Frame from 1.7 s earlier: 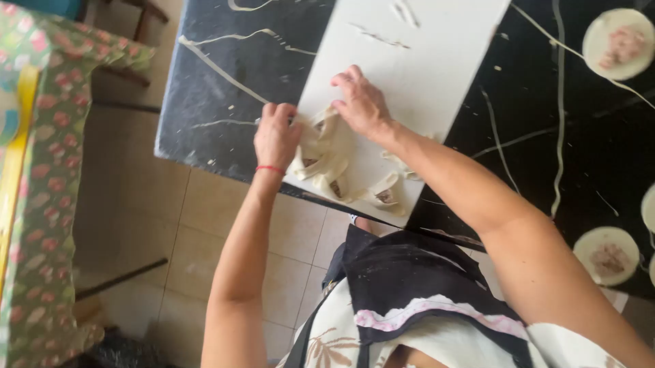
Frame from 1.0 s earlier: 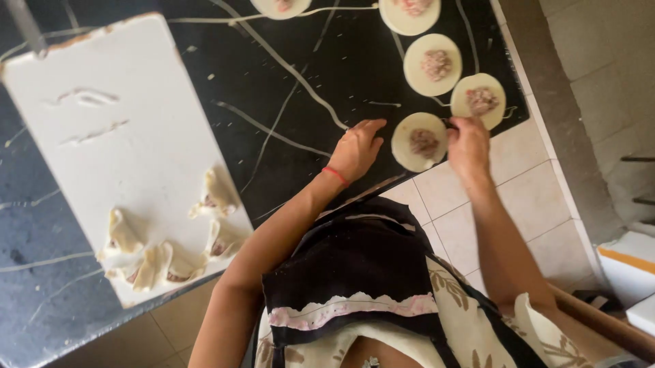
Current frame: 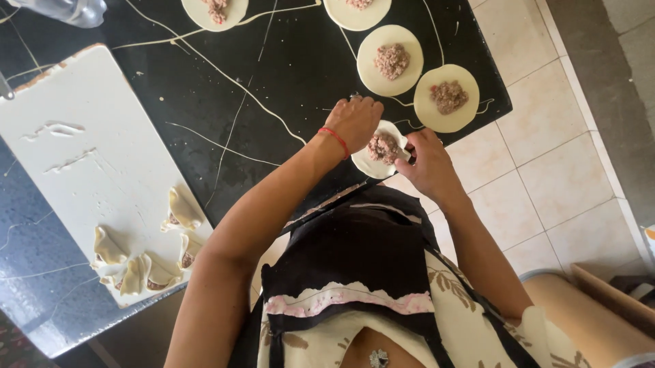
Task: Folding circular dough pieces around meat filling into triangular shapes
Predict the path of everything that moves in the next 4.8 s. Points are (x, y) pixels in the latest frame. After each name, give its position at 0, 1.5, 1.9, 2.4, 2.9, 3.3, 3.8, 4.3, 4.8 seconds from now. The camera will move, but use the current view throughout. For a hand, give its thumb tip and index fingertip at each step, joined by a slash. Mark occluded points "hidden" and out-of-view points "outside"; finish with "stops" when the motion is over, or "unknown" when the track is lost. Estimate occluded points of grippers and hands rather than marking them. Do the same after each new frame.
meat-filled dough round: (381, 148) (269, 165) (275, 164) (269, 166) (266, 168) (260, 174) (260, 170) (258, 163) (262, 157)
left hand: (373, 117)/(372, 118) (262, 154)/(260, 141) (270, 155)/(267, 133) (260, 173)/(254, 143) (259, 188)/(270, 184) (258, 196)/(265, 188) (266, 189)/(266, 180) (251, 177)/(254, 172) (276, 182)/(256, 164)
right hand: (398, 165)/(407, 149) (279, 155)/(263, 151) (281, 152)/(269, 153) (291, 168)/(289, 157) (280, 166)/(282, 162) (288, 193)/(287, 182) (281, 189)/(282, 178) (285, 161)/(287, 156) (286, 157)/(290, 141)

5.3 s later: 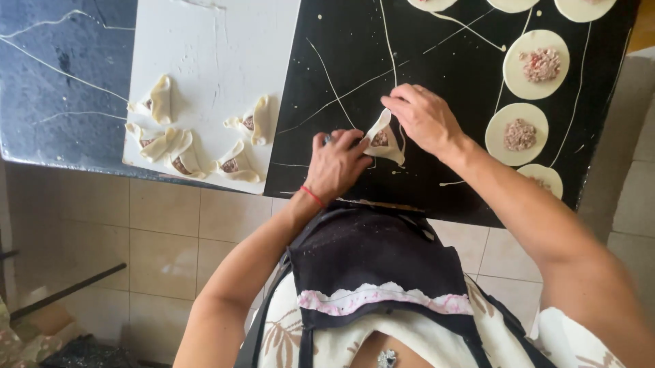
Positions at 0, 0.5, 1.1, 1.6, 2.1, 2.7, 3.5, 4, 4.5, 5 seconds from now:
meat-filled dough round: (384, 140) (382, 144) (348, 140) (209, 126) (220, 119) (202, 123) stops
meat-filled dough round: (432, 2) (432, 2) (432, 2) (432, 2) (432, 2) (432, 2) outside outside outside (389, 131)
left hand: (373, 161)/(369, 141) (381, 127)/(380, 113) (332, 123)/(333, 121) (171, 122)/(173, 112) (193, 125)/(186, 108) (321, 31)/outside outside outside outside (387, 120)/(386, 115)
right hand: (393, 110)/(384, 104) (387, 124)/(389, 121) (364, 153)/(356, 108) (196, 111)/(178, 97) (208, 95)/(203, 79) outside outside outside outside (406, 132)/(398, 118)

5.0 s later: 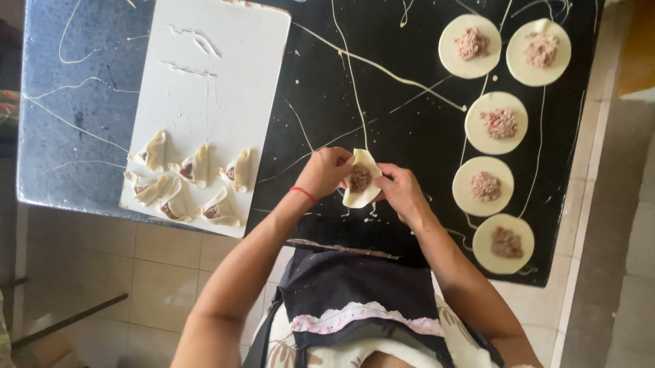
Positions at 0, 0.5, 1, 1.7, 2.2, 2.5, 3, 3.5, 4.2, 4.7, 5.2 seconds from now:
meat-filled dough round: (359, 178) (353, 184) (357, 187) (353, 191) (353, 188) (354, 188) (357, 187) (355, 179) (356, 176) (356, 178) (357, 182)
left hand: (353, 170)/(354, 164) (346, 172)/(345, 169) (353, 174)/(356, 158) (346, 178)/(356, 161) (329, 208)/(343, 202) (336, 210)/(342, 207) (344, 203)/(348, 194) (338, 184)/(339, 181) (335, 195)/(340, 178) (341, 178)/(341, 167) (354, 167)/(351, 160)
right hand: (372, 180)/(366, 167) (369, 189)/(359, 167) (371, 192)/(357, 175) (353, 194)/(364, 184) (355, 194)/(364, 175) (359, 193)/(367, 186) (364, 206)/(364, 194) (369, 192)/(373, 187) (372, 159)/(351, 154) (354, 155)/(356, 153) (356, 167)/(357, 160)

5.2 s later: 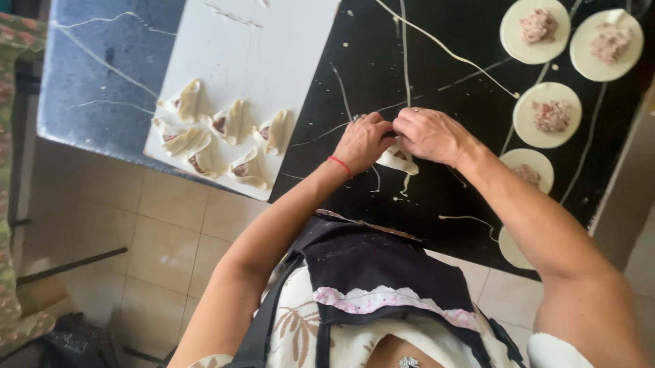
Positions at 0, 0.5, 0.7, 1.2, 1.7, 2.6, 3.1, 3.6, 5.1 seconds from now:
meat-filled dough round: (397, 155) (391, 160) (343, 122) (264, 100) stops
meat-filled dough round: (535, 30) (535, 30) (535, 30) (535, 30) (535, 30) (525, 30) (531, 30) (530, 27) (376, 163)
left hand: (395, 141)/(392, 133) (389, 139)/(395, 132) (334, 98)/(342, 88) (245, 79)/(251, 74) (259, 35)/(271, 11) (503, 3)/outside (513, 17)/(498, 6) (510, 3)/(514, 6) (376, 148)/(382, 134)
right hand: (399, 140)/(401, 132) (404, 172)/(405, 163) (356, 133)/(356, 122) (271, 94)/(270, 93) (473, 23)/(469, 9) (571, 19)/(570, 16) (559, 34)/(567, 40) (567, 21)/(549, 25) (384, 167)/(378, 157)

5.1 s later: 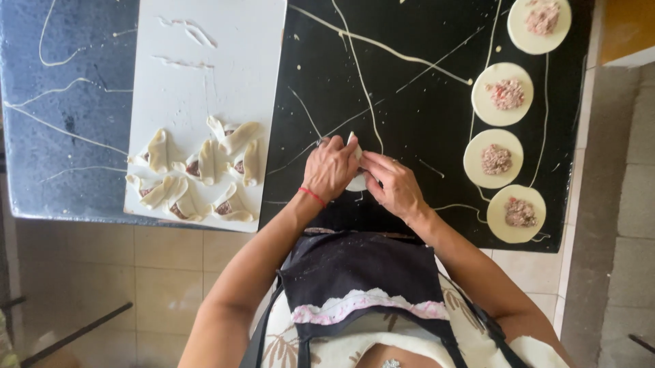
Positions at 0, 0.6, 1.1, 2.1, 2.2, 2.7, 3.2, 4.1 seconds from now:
meat-filled dough round: (357, 169) (353, 164) (352, 166) (354, 159) (353, 159) (353, 159) (353, 165) (186, 122)
left hand: (354, 155)/(357, 141) (335, 188)/(346, 177) (338, 185)/(345, 176) (337, 171)/(339, 168) (336, 171)/(337, 168) (332, 181)/(335, 163) (341, 154)/(338, 138) (174, 112)/(170, 92)
right hand: (365, 172)/(357, 163) (356, 168)/(371, 159) (353, 200)/(360, 183) (371, 170)/(383, 170) (371, 172)/(384, 171) (357, 146)/(345, 139) (348, 139)/(351, 139) (208, 124)/(191, 95)

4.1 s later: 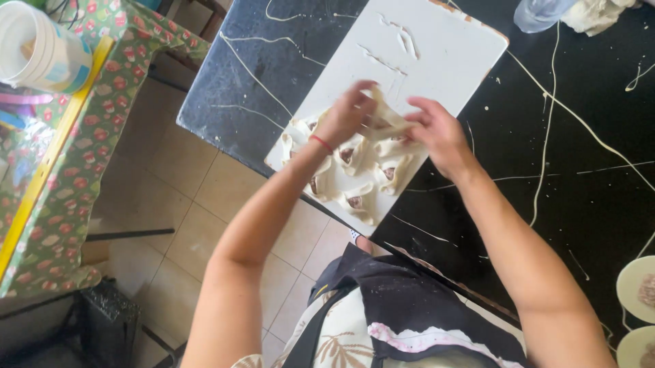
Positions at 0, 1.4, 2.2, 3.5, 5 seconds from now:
meat-filled dough round: (381, 118) (329, 101) (328, 93) stops
meat-filled dough round: outside outside outside outside (535, 236)
left hand: (372, 105)/(375, 86) (343, 102)/(344, 73) outside outside (547, 226)/(556, 212)
right hand: (410, 130)/(409, 99) (424, 129)/(433, 111) outside outside (565, 238)/(560, 225)

